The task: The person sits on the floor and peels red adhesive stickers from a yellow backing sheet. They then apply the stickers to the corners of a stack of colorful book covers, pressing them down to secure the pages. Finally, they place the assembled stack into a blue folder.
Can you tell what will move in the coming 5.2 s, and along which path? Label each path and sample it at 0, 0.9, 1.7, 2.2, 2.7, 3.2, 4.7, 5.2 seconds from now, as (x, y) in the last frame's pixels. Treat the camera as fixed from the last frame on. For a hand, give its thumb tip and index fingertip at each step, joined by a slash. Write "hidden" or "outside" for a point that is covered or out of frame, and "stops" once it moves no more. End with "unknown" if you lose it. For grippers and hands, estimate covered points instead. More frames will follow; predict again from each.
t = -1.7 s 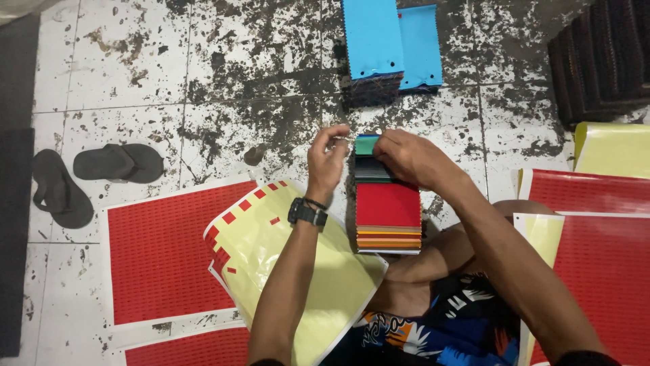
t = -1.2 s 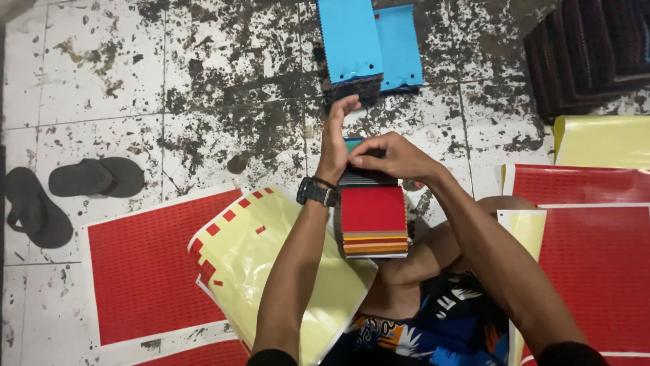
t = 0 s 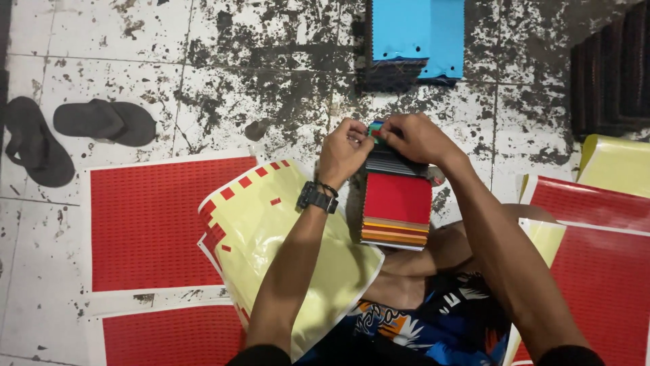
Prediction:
multicolored fabric swatch book with blue cover: (397, 187) (397, 186) (397, 185) (398, 186) (398, 182) (395, 183) (400, 177) (396, 173)
left hand: (371, 142)/(365, 134) (367, 143)/(374, 135) (373, 144)/(382, 130) (369, 149)/(378, 125) (368, 160)/(379, 115) (383, 155)/(385, 117) (384, 128)/(392, 111) (383, 159)/(384, 104)
right hand: (382, 137)/(384, 137) (382, 141)/(391, 137) (400, 149)/(404, 144) (409, 175)/(376, 117) (403, 168)/(375, 109) (395, 143)/(390, 113) (437, 197)/(418, 203) (420, 156)/(420, 124)

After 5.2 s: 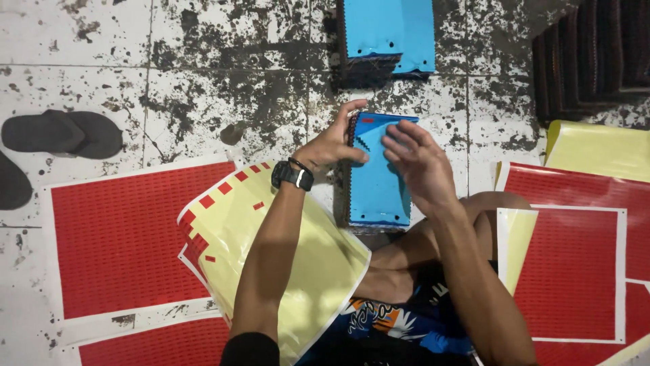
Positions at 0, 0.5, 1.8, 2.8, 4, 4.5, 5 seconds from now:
multicolored fabric swatch book with blue cover: (381, 170) (378, 177) (385, 185) (438, 14) (418, 28) stops
stack of blue-covered swatch books: hidden hidden (385, 139) (385, 139) (385, 139) (385, 139) (378, 180)
left hand: (367, 157)/(364, 101) (374, 129)/(367, 113) (364, 194)/(358, 147) (424, 54)/(394, 84) (412, 59)/(403, 80) (400, 81)/(392, 77) (362, 177)/(344, 162)
right hand: (404, 153)/(401, 120) (376, 134)/(362, 118) (406, 150)/(403, 149) outside outside (455, 42)/(452, 45) (366, 121)/(375, 123)

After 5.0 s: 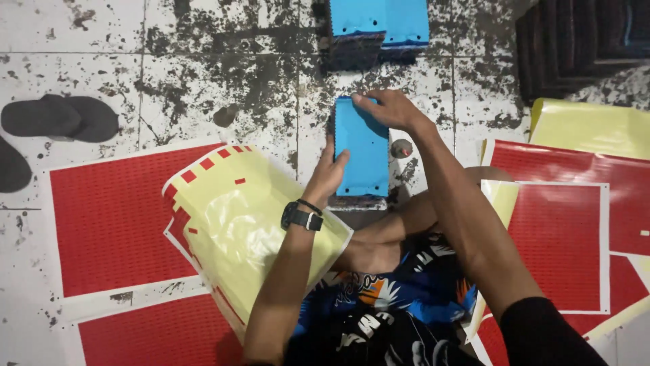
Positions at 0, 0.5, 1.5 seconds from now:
stack of blue-covered swatch books: (362, 148) (365, 163) (372, 163)
left hand: (347, 149)/(332, 138) (350, 159)/(331, 142) (349, 118)/(341, 98)
right hand: (351, 96)/(362, 102) (351, 109)/(360, 113) (383, 107)/(377, 93)

